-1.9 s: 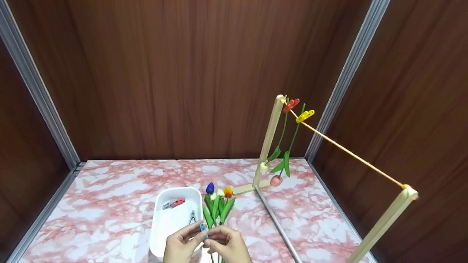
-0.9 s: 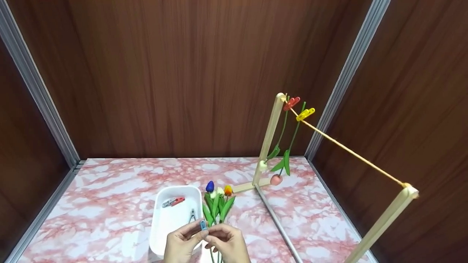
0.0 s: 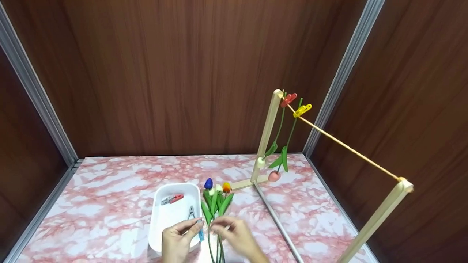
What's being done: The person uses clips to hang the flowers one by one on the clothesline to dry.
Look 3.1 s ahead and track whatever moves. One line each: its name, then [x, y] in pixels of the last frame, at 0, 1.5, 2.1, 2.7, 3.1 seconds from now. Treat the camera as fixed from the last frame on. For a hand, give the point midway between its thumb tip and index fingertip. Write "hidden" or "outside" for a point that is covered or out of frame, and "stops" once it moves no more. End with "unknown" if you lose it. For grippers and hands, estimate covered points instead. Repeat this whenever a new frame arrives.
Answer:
light blue clothespin: [201, 233] [184, 201] [207, 174] [271, 136] [308, 113]
white tulip: [219, 208] [220, 208] [248, 176] [294, 178] [301, 180]
left hand: [205, 217] [188, 188] [212, 162] [280, 123] [318, 103]
right hand: [215, 222] [223, 209] [252, 166] [298, 163] [307, 161]

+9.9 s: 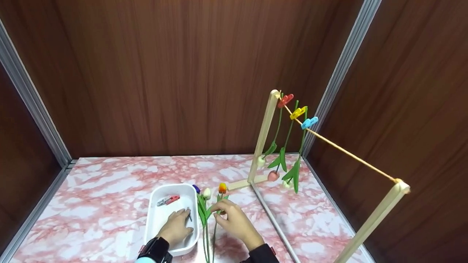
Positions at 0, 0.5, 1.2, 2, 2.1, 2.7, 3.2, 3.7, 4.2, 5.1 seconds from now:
gray clothespin: [188, 215] [190, 214] [185, 221] [182, 219] [181, 217] [195, 215] [199, 209] [198, 204] stops
left hand: [195, 215] [196, 221] [186, 223] [184, 218] [184, 217] [198, 212] [199, 197] [204, 194] [204, 194] [203, 190]
right hand: [216, 211] [216, 214] [218, 217] [220, 216] [219, 214] [206, 207] [203, 209] [205, 207] [204, 207] [209, 203]

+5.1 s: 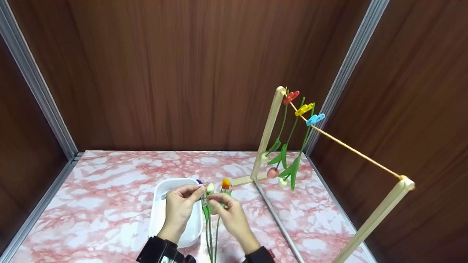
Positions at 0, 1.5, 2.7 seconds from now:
gray clothespin: [205, 197] [199, 176] [324, 122]
orange tulip: [222, 207] [234, 197] [304, 181]
left hand: [208, 184] [204, 164] [335, 111]
right hand: [213, 197] [235, 192] [311, 165]

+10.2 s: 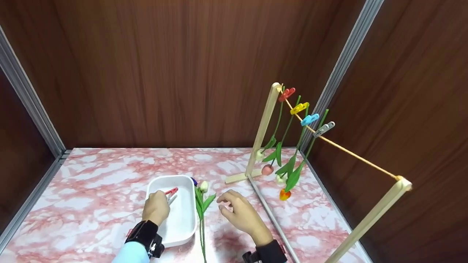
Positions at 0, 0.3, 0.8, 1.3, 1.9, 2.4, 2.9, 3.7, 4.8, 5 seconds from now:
gray clothespin: [171, 199] [180, 188] [200, 185] [205, 185] [205, 186] [203, 186] [200, 191] [191, 192] [189, 186] [197, 182]
blue tulip: [199, 207] [199, 207] [199, 207] [199, 207] [199, 207] [199, 207] [199, 207] [199, 207] [223, 177] [235, 175]
left hand: [170, 199] [183, 189] [205, 188] [195, 176] [211, 179] [209, 180] [205, 180] [196, 178] [193, 172] [204, 167]
right hand: [222, 201] [215, 193] [204, 184] [206, 186] [207, 189] [206, 189] [202, 191] [210, 212] [223, 171] [237, 167]

